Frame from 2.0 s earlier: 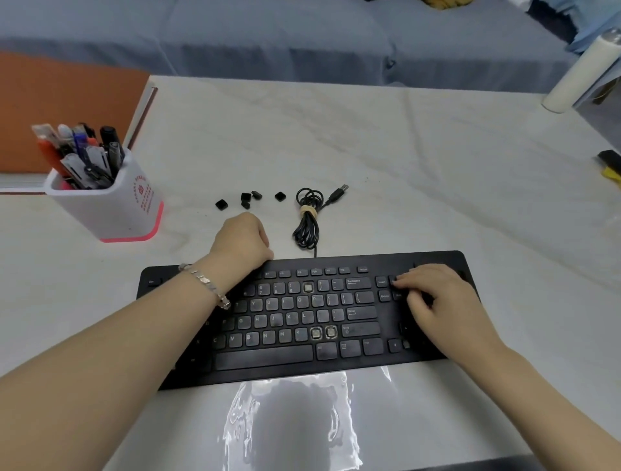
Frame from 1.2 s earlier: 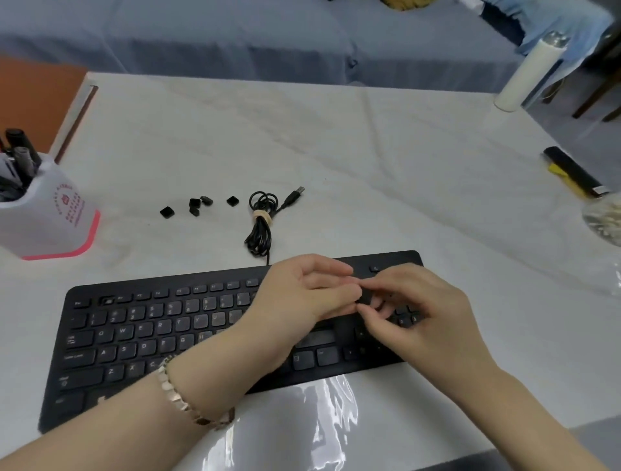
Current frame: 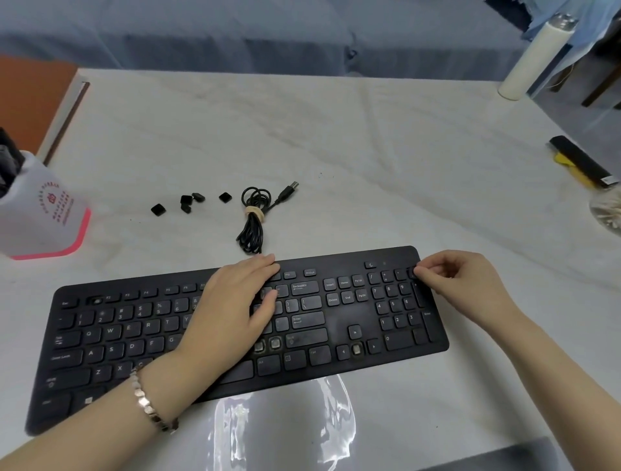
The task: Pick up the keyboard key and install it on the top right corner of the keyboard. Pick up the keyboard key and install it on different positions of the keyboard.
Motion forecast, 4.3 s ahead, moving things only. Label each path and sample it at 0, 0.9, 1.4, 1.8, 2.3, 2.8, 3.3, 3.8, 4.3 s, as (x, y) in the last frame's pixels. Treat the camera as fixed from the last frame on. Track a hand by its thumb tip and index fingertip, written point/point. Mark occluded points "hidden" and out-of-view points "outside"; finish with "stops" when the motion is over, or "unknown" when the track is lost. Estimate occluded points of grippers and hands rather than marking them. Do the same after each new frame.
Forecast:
black keycap: (158, 210) (158, 210) (158, 210) (158, 210) (158, 210) (158, 210) (158, 210) (163, 227) (171, 256)
black keycap: (225, 197) (225, 197) (225, 197) (225, 197) (225, 197) (225, 197) (225, 197) (221, 207) (218, 250)
left hand: (277, 290)/(282, 269) (276, 289)/(281, 269) (276, 289)/(281, 268) (276, 290)/(281, 269) (277, 289)/(280, 270) (277, 290)/(282, 272) (162, 212)/(158, 183) (156, 218)/(163, 217) (195, 270)/(190, 242)
right hand: (413, 267)/(413, 269) (413, 270)/(403, 258) (417, 269)/(410, 263) (414, 266)/(408, 263) (410, 267)/(408, 263) (410, 268)/(404, 265) (234, 211)/(224, 201) (226, 205)/(223, 204) (217, 267)/(218, 243)

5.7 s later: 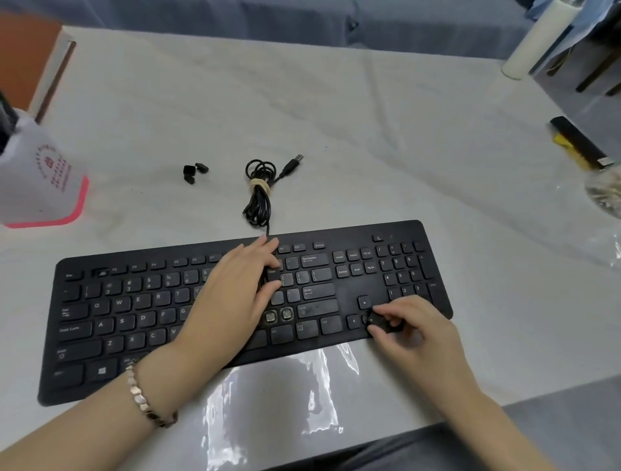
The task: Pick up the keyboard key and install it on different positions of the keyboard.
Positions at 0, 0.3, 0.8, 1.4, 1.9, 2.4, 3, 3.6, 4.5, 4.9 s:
black keycap: (376, 319) (372, 324) (368, 321) (360, 310) (269, 315) stops
left hand: (280, 279)/(281, 267) (279, 280)/(281, 268) (279, 281)/(280, 267) (232, 278)/(234, 263) (226, 281)/(226, 266) (224, 281)/(227, 269) (225, 281)/(226, 270) (224, 282)/(226, 270) (241, 274)/(246, 233) (211, 170)/(197, 150)
right hand: (369, 330)/(366, 311) (364, 339)/(373, 322) (364, 339)/(371, 334) (358, 317)/(350, 307) (270, 318)/(265, 318) (272, 311)/(270, 305) (268, 313)/(268, 309) (275, 325)/(269, 315) (233, 269)/(229, 242) (295, 228)/(286, 216)

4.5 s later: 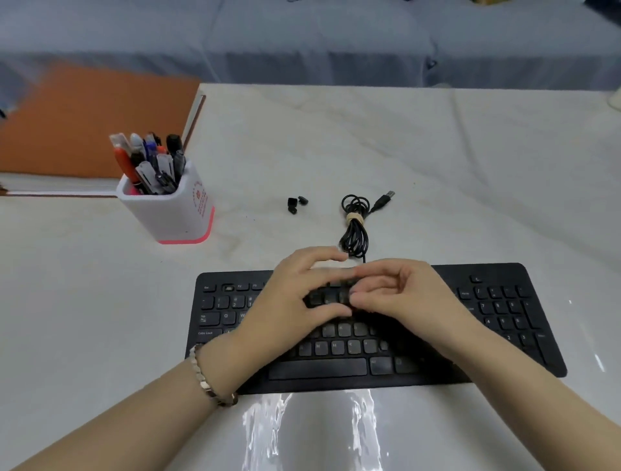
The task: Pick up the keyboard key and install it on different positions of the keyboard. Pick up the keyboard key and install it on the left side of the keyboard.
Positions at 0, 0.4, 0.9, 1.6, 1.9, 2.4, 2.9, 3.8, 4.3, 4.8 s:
black keycap: hidden hidden hidden (407, 277) (413, 290) hidden hidden hidden hidden hidden
black keycap: (303, 200) (302, 201) (293, 212) (362, 268) (370, 281) (399, 303) (361, 296) (359, 298) (360, 296) hidden
small black keycap: (292, 210) hidden hidden hidden hidden hidden hidden hidden hidden (296, 304)
black keycap: (292, 202) hidden hidden hidden hidden hidden hidden hidden hidden (308, 316)
left hand: (354, 304)/(359, 267) (312, 203)/(300, 185) (293, 210)/(287, 221) (367, 281)/(370, 267) (370, 292)/(378, 277) (306, 282)/(315, 284) (321, 302)/(318, 266) (324, 304)/(319, 265) (294, 287)/(304, 266) (280, 263)/(324, 266)
right hand: (345, 298)/(343, 273) (399, 264)/(391, 252) (382, 276)/(370, 266) (354, 277)/(357, 261) (362, 289)/(368, 276) (393, 301)/(393, 294) (357, 286)/(355, 293) (349, 295)/(355, 292) (350, 296)/(362, 290) (294, 332)/(290, 297)

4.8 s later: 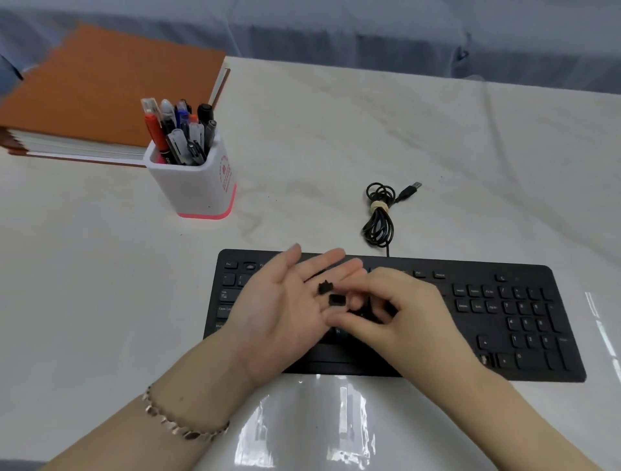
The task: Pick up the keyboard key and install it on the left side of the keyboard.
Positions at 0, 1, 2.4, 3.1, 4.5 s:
small black keycap: (325, 287) (328, 291) (248, 264) (250, 265) (241, 262)
left hand: (312, 245)/(355, 251) (333, 311)/(336, 286) (247, 259)/(253, 252) (246, 257)/(258, 248) (237, 253)/(242, 248)
right hand: (327, 314)/(323, 279) (332, 287)/(321, 307) (330, 261)/(331, 250) stops

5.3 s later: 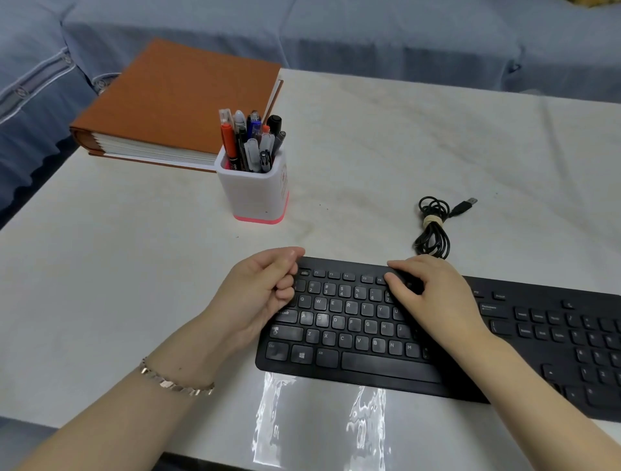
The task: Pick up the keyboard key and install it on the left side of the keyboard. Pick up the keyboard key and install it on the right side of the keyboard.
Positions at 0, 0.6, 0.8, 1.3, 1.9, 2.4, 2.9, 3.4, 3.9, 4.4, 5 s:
black keycap: hidden hidden hidden hidden hidden hidden hidden hidden (450, 317) (489, 346) (610, 385)
left hand: (296, 253)/(308, 253) (303, 267)/(314, 255) (297, 265)/(308, 255) (304, 269)/(309, 263) (304, 272)/(311, 265) (310, 268)/(315, 269) (312, 266)/(293, 246) (289, 249)/(307, 233) (442, 319)/(477, 275) (479, 361)/(518, 303) (479, 340)/(470, 313)
right hand: (384, 274)/(383, 262) (385, 274)/(384, 263) (385, 274)/(384, 263) (385, 274)/(383, 262) (385, 274)/(383, 262) (385, 274)/(383, 262) (384, 274)/(383, 262) (398, 278)/(394, 262) (453, 326)/(449, 322) (484, 345)/(483, 346) (612, 385)/(617, 376)

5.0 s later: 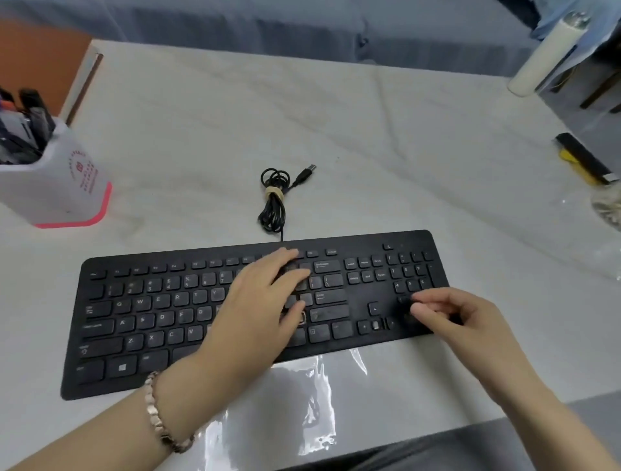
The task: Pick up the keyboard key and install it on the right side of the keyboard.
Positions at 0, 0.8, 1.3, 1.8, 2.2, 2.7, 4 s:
black keycap: (405, 307) (380, 326) (382, 326) (381, 322) (381, 325) (380, 323) hidden
left hand: (303, 298)/(304, 274) (299, 303)/(293, 270) (299, 303)/(293, 270) (299, 303)/(294, 269) (299, 302)/(293, 269) (298, 304)/(293, 270) (275, 303)/(273, 270)
right hand: (408, 306)/(406, 298) (379, 330)/(378, 326) (377, 338)/(378, 323) (377, 323)/(376, 308) (376, 326)/(375, 312) (377, 325)/(374, 311) (345, 308)/(345, 282)

